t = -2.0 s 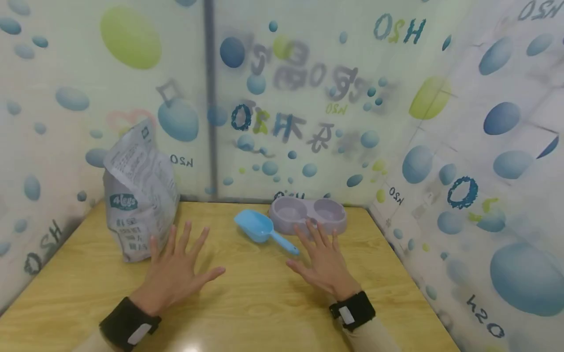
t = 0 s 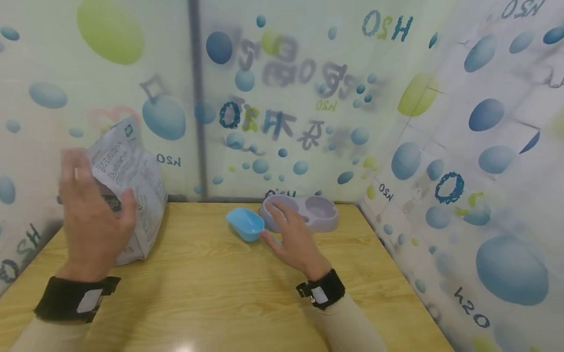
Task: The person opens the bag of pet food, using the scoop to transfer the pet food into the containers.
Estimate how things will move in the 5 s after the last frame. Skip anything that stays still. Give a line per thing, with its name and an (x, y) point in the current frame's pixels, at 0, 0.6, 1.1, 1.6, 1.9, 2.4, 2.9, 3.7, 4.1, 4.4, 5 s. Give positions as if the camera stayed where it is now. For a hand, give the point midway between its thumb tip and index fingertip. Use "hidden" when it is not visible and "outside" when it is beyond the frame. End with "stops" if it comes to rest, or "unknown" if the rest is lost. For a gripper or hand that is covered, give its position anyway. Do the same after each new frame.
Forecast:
teal and white pet food bag: (128, 193) (127, 192) (128, 193) (139, 197) (150, 202) (169, 214) (191, 219) (213, 234) (220, 240) (224, 245) (230, 251)
left hand: (100, 173) (86, 179) (88, 198) (106, 203) (122, 201) (154, 212) (185, 219) (207, 231) (212, 236) (218, 242) (224, 249)
right hand: (259, 219) (246, 219) (234, 221) (226, 219) (220, 220) (215, 221) (208, 220) (226, 226) (231, 232) (237, 238) (245, 251)

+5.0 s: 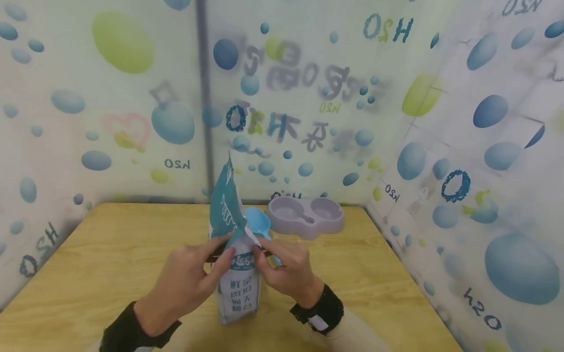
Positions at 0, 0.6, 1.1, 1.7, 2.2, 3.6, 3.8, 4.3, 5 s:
left hand: (228, 245) (214, 218) (219, 190) (221, 182) (220, 179) (223, 176) (223, 177) (224, 183) (227, 185)
right hand: (248, 246) (248, 245) (248, 215) (233, 193) (228, 191) (228, 189) (226, 188) (227, 184) (235, 185)

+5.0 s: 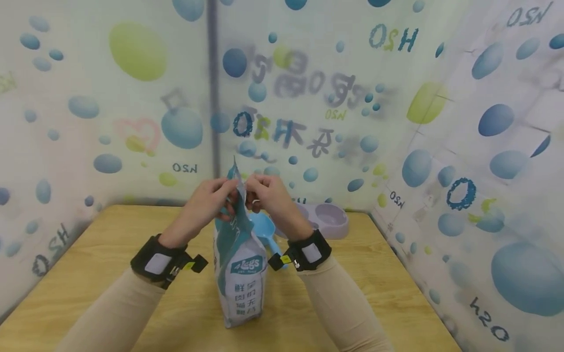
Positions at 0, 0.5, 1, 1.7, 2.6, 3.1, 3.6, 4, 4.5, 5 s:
left hand: (234, 189) (233, 191) (233, 194) (236, 196) (226, 195) stops
right hand: (243, 189) (237, 191) (239, 191) (234, 191) (231, 191) (229, 191) (230, 189) (231, 190) (230, 190) (236, 194)

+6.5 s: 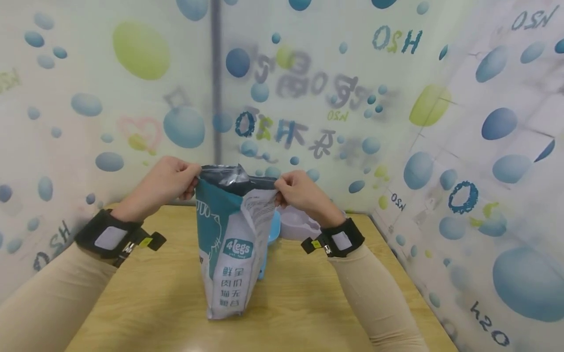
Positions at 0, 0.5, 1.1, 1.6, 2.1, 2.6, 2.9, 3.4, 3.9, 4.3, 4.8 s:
teal and white pet food bag: (233, 241) (229, 241) (228, 242) (226, 243) (225, 242) (188, 219) (184, 232) (180, 238) (182, 241) stops
left hand: (190, 181) (186, 178) (201, 172) (195, 187) (194, 184) (184, 157) (207, 177) (217, 213) (231, 229) stops
right hand: (273, 191) (262, 181) (252, 179) (249, 189) (254, 191) (232, 192) (228, 221) (243, 244) (250, 255) (254, 263) (257, 266)

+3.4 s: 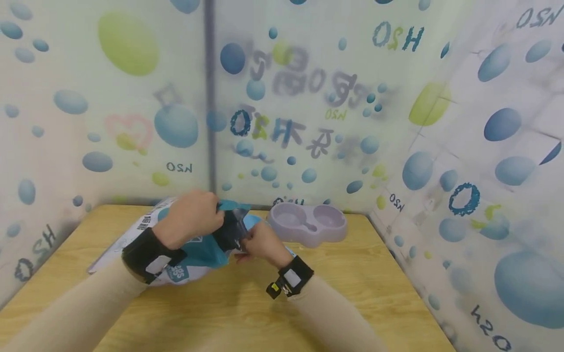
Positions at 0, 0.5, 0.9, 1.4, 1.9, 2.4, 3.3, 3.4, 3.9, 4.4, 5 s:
blue plastic scoop: (253, 224) (253, 224) (253, 224) (253, 224) (253, 224) (262, 231) (265, 226) (266, 226) (274, 226) (283, 233) (282, 251)
left hand: (211, 216) (226, 233) (225, 233) (224, 236) (224, 238) (225, 239) (225, 242) (223, 241) (219, 236) stops
right hand: (239, 248) (245, 259) (250, 267) (253, 270) (265, 249) (268, 245) (275, 237) (277, 236) (285, 231) (296, 233) (295, 246)

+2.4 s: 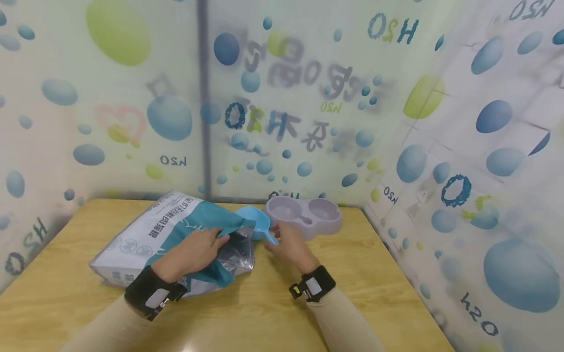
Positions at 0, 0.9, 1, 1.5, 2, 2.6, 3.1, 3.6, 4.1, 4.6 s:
blue plastic scoop: (257, 223) (260, 219) (261, 219) (269, 220) (278, 222) (280, 239) (259, 244) (254, 250) (248, 252) (248, 249)
right hand: (263, 238) (271, 230) (272, 229) (280, 224) (291, 226) (290, 239) (266, 244) (263, 250) (262, 253) (259, 253)

